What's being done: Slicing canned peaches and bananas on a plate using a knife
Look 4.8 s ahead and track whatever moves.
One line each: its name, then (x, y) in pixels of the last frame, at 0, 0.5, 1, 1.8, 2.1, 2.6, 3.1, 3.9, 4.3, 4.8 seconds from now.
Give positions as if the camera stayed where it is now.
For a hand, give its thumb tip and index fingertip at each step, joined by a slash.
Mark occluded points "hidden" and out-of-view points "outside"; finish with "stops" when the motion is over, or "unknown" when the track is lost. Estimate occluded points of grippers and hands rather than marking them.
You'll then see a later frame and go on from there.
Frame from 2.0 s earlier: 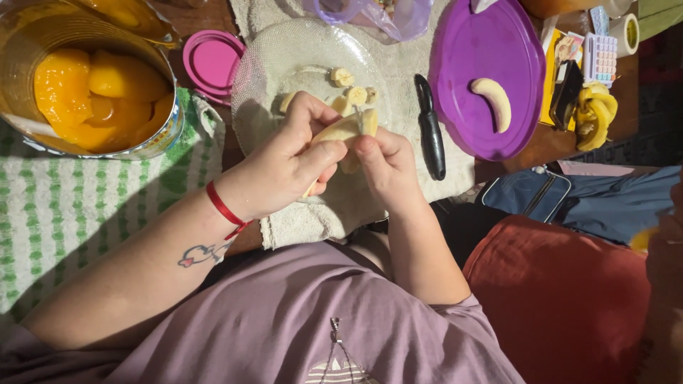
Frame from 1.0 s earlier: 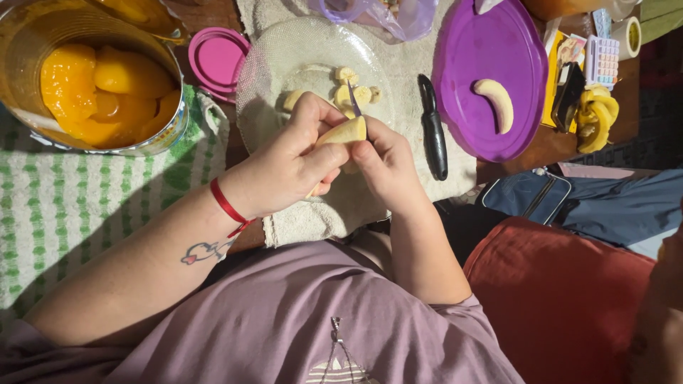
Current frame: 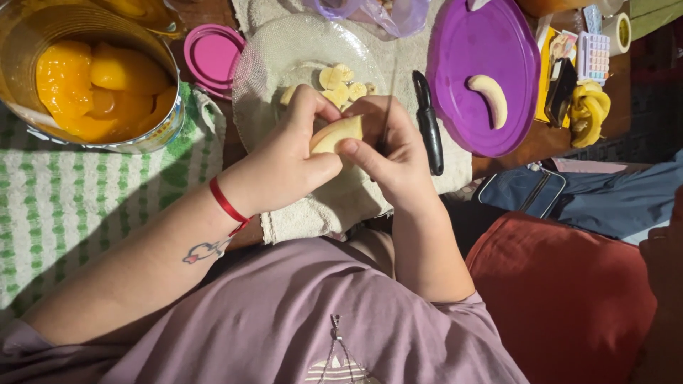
small paring knife: (387, 112) (430, 100) (403, 84) (389, 93) (384, 105) (375, 89) (370, 84) (365, 95) (368, 103) (362, 91)
partly cut peeled banana: (336, 137) (357, 114) (359, 116) (353, 115) (350, 113) (350, 114) stops
left hand: (334, 155)/(328, 121) (346, 135)/(343, 109) (342, 131)/(339, 109) (344, 131)/(339, 109) (346, 130)/(338, 110) (346, 133)/(340, 112) (347, 132)/(341, 112) (347, 131)/(351, 116) (347, 138)/(341, 107) (344, 137)/(345, 111)
right hand: (346, 145)/(355, 111) (381, 126)/(395, 100) (377, 134)/(372, 123) (378, 128)/(359, 119) (383, 128)/(373, 155) (372, 129)/(357, 141) (364, 134)/(343, 124) (361, 140)/(341, 131) (368, 133)/(351, 146) (360, 137)/(342, 134)

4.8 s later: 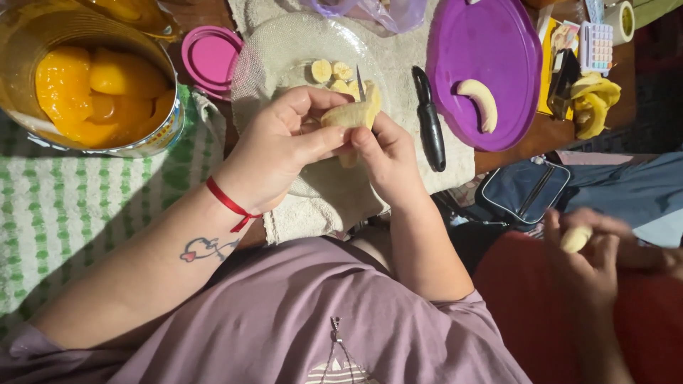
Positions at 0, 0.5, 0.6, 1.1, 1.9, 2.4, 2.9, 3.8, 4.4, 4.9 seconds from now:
small paring knife: (361, 87) (362, 80) (358, 82) (353, 104) (369, 94) (354, 102) (346, 120) (376, 112) (426, 111) (441, 100)
partly cut peeled banana: (348, 116) (345, 112) (348, 115) (352, 121) (354, 130) (356, 132) (350, 127) hidden hidden hidden
long peeled banana: (348, 158) (348, 158) (348, 158) (348, 158) (348, 158) (348, 158) (346, 145) (343, 124) (347, 103) (370, 95)
left hand: (343, 135)/(344, 108) (345, 131)/(334, 104) (344, 134)/(336, 109) (347, 136)/(340, 115) (338, 121)/(346, 119) (344, 123)/(343, 119) (334, 121)/(334, 119) (336, 116)/(348, 104) (342, 108)/(336, 92) (368, 119)/(374, 84)
right hand: (359, 134)/(342, 132) (357, 134)/(346, 127) (357, 135)/(339, 122) (365, 139)/(341, 143) (354, 151)/(365, 141) (349, 145)/(352, 147) (352, 139)/(340, 154) (391, 122)/(397, 160) (434, 131)/(427, 151) (418, 123)/(424, 121)

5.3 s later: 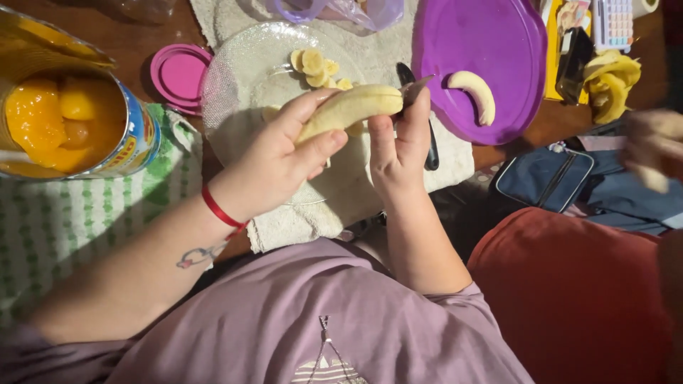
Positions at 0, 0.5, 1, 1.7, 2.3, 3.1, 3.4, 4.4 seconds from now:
small paring knife: (414, 92) (424, 92) (407, 88) (369, 84) (338, 81) (310, 97) (299, 102) (288, 138)
long peeled banana: (347, 107) (347, 107) (348, 110) (344, 107) (325, 109) (300, 107) (295, 107) (286, 104)
left hand: (341, 138)/(351, 97) (342, 138)/(338, 90) (344, 140)/(336, 91) (341, 136)/(335, 94) (295, 97)/(314, 142) (251, 75)/(318, 123) (240, 73)/(321, 104) (211, 72)/(327, 81)
right hand: (382, 115)/(390, 101) (386, 118)/(404, 82) (385, 120)/(382, 88) (359, 123)/(348, 93) (331, 134)/(336, 126) (281, 193)/(310, 93) (281, 192)/(306, 98) (280, 193)/(314, 167)

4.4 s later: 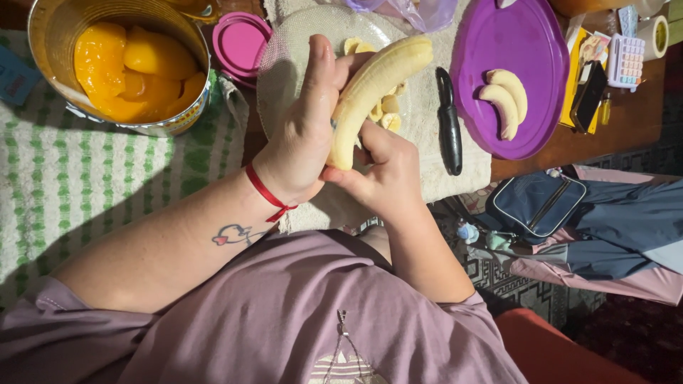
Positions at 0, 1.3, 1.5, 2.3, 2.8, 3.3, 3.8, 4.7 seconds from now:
small paring knife: (337, 125) (435, 85) (437, 70) (416, 82) (415, 103) (400, 109) (397, 93) (386, 115)
long peeled banana: (366, 90) (356, 78) (363, 95) (367, 124) (365, 125) (359, 131) stops
left hand: (311, 46)/(399, 74) (354, 66)/(375, 49) (362, 86)/(384, 74) (375, 110)/(393, 112) (375, 108)/(386, 103) (367, 119)/(371, 107) (371, 118)/(370, 108) (356, 148)/(388, 69)
right hand: (326, 177)/(354, 158) (418, 137)/(425, 136) (414, 123)/(424, 120) (408, 140)/(391, 112) (413, 130)/(384, 116) (401, 134)/(372, 133) (396, 139)/(372, 122) (389, 138)/(368, 132)

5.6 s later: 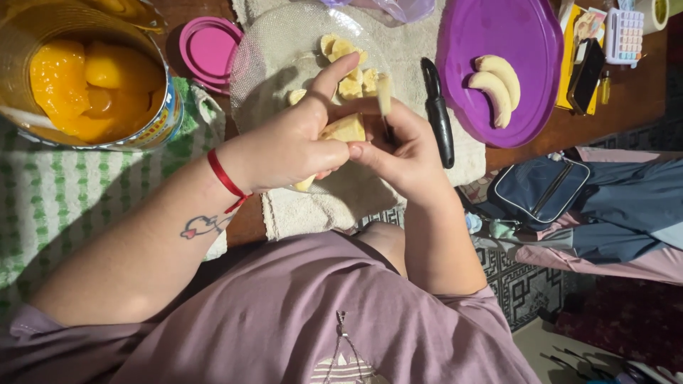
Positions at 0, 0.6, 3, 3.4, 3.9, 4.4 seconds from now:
small paring knife: (384, 115) (421, 68) hidden hidden hidden hidden
long peeled banana: (333, 139) (336, 78) (333, 66) stops
left hand: (344, 153)/(355, 56) (333, 72)/(356, 76) (329, 76)/(343, 55) (327, 75)/(340, 54) (332, 78)/(344, 58) (333, 80)/(345, 63)
right hand: (351, 148)/(348, 104) (373, 105)/(376, 80) outside (448, 48)/(454, 53) (450, 66)/(458, 72) outside

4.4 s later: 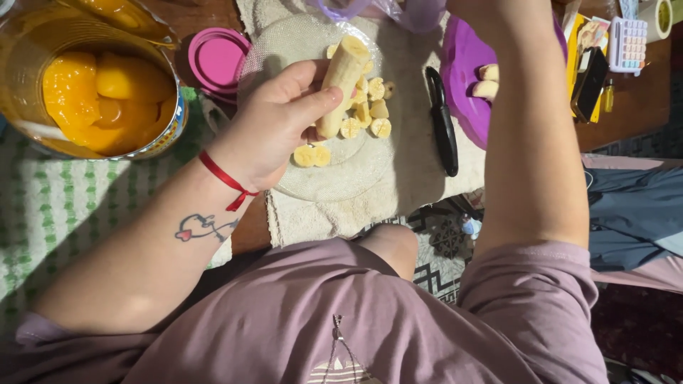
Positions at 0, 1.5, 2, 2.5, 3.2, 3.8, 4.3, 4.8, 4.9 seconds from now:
small paring knife: hidden (406, 91) (402, 101) (390, 115) (381, 122) (385, 112) (384, 98) (398, 99) (394, 94)
long peeled banana: (340, 85) (363, 125) (359, 124) (360, 130) (362, 134) (365, 135) (366, 133) (365, 126) (367, 128)
left hand: (338, 95)/(350, 78) (362, 136)/(368, 110) (359, 134)/(368, 105) (366, 141)/(372, 119) (361, 141)/(360, 117) (368, 145)/(370, 121) (373, 141)/(364, 122) (369, 137)/(374, 113) (370, 135)/(378, 114)
right hand: outside (384, 143)/(380, 134) (390, 145)/(376, 128) (386, 145)/(368, 144) (380, 148)/(377, 159) (381, 148)/(353, 141) (378, 150)/(356, 129) (389, 143)/(370, 138) (382, 148)/(366, 124)

